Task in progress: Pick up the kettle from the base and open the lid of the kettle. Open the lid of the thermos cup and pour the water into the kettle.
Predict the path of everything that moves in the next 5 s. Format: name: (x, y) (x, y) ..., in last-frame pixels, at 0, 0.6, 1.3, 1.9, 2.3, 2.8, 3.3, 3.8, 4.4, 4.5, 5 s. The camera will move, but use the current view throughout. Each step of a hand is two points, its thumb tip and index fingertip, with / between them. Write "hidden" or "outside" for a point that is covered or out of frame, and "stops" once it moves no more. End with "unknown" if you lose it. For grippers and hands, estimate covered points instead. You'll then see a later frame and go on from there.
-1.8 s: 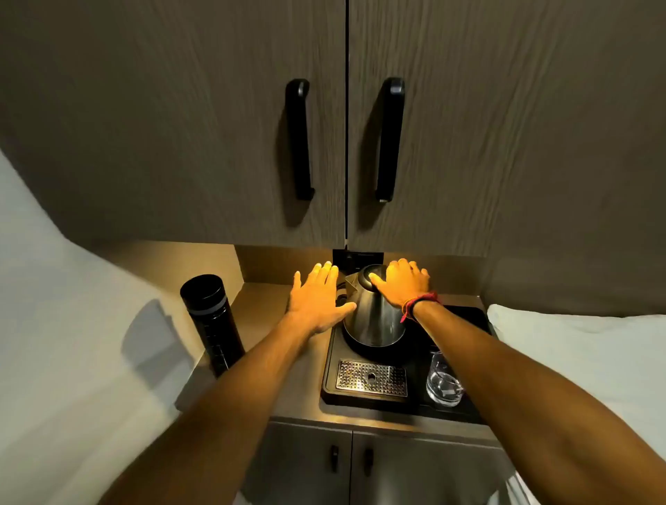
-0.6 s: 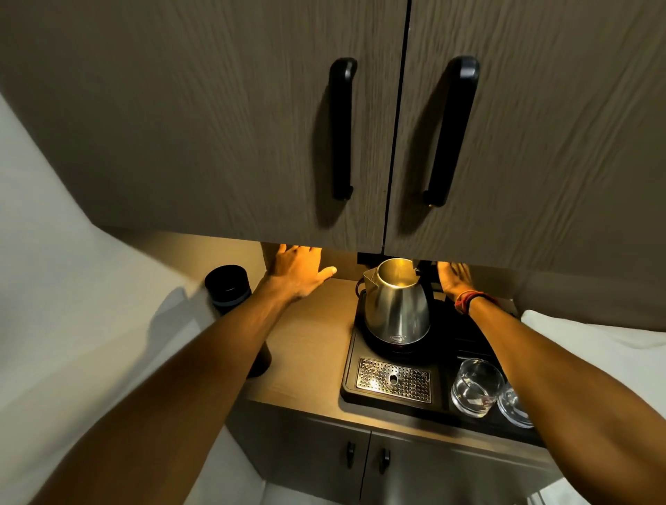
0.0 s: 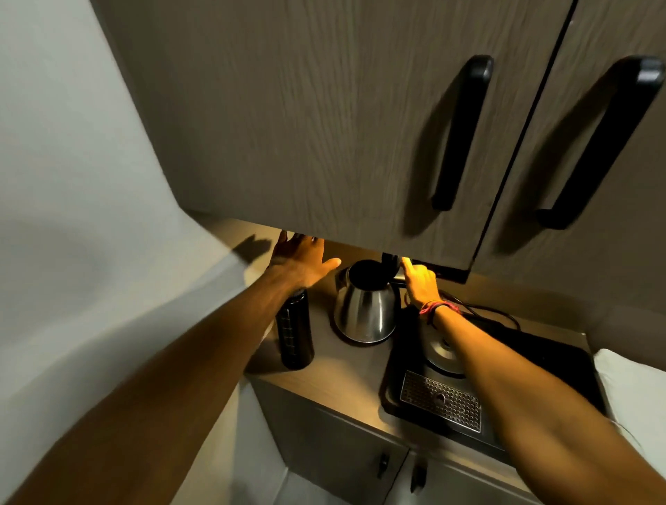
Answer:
stainless steel electric kettle: (366, 303) (349, 316) stops
black thermos cup: (293, 325) (293, 325) (293, 325) (293, 325) (293, 325) (291, 322) (296, 312) (285, 302) stops
round black thermos lid: (282, 273) (291, 273) (307, 252) (343, 377) (335, 381) stops
left hand: (337, 261)/(318, 234) (303, 290)/(298, 264) (334, 268)/(305, 243) (360, 378)/(340, 342) (310, 296)/(270, 266) (311, 323)/(291, 300) (321, 314)/(296, 288) (314, 316)/(297, 286) stops
right hand: (412, 280)/(410, 273) (380, 274)/(384, 293) (384, 286)/(381, 266) (382, 277)/(380, 264) (381, 278)/(380, 259) (385, 281)/(384, 260) (383, 275)/(386, 260) stops

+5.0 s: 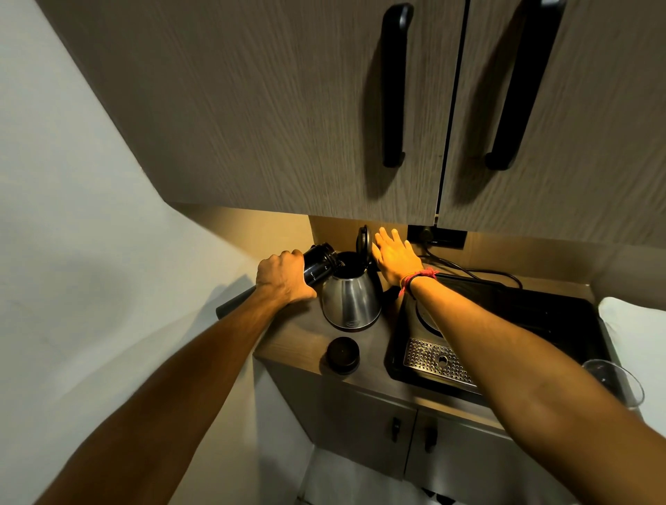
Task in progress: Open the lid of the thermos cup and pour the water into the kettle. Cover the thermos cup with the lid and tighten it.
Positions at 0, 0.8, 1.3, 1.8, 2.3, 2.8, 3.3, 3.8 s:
black thermos cup: (281, 282) (304, 287) (294, 300) stops
round black thermos lid: (342, 354) (342, 354) (342, 354) (342, 354) (335, 354) (314, 279) (280, 252) (277, 256)
left hand: (309, 291)/(292, 265) (327, 284)/(307, 267) (311, 300)/(286, 280) (315, 304)/(283, 286) (311, 346)/(275, 322) (302, 341)/(273, 310) (298, 330)/(264, 298) (309, 332)/(290, 322)
right hand: (376, 249)/(379, 236) (377, 254)/(375, 236) (342, 262)/(352, 252) (332, 271)/(332, 251) (327, 371)/(325, 343) (299, 296)/(302, 262) (268, 278)/(262, 244) (264, 281)/(259, 240)

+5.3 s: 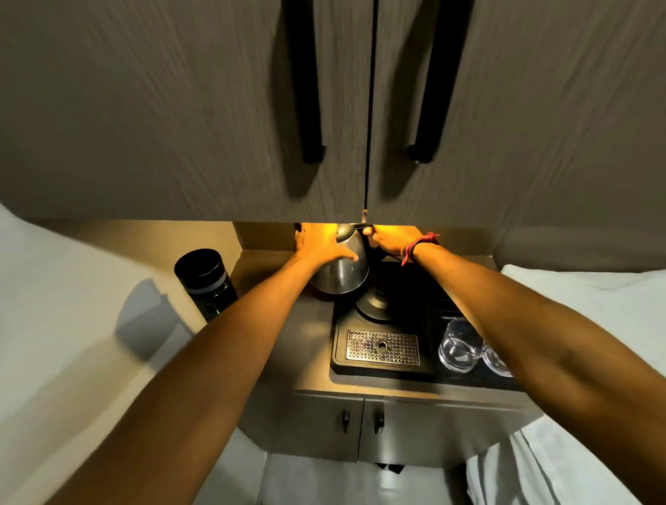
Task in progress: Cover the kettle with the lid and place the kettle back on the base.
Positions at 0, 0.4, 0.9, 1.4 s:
stainless steel electric kettle: (340, 261) (385, 270) (389, 281) (389, 279)
left hand: (359, 258)/(333, 238) (406, 272)/(376, 232) (411, 286)/(384, 234) (411, 283)/(383, 230)
right hand: (376, 236)/(391, 244) (419, 246)/(420, 240) (426, 258)/(427, 246) (426, 258)/(425, 245)

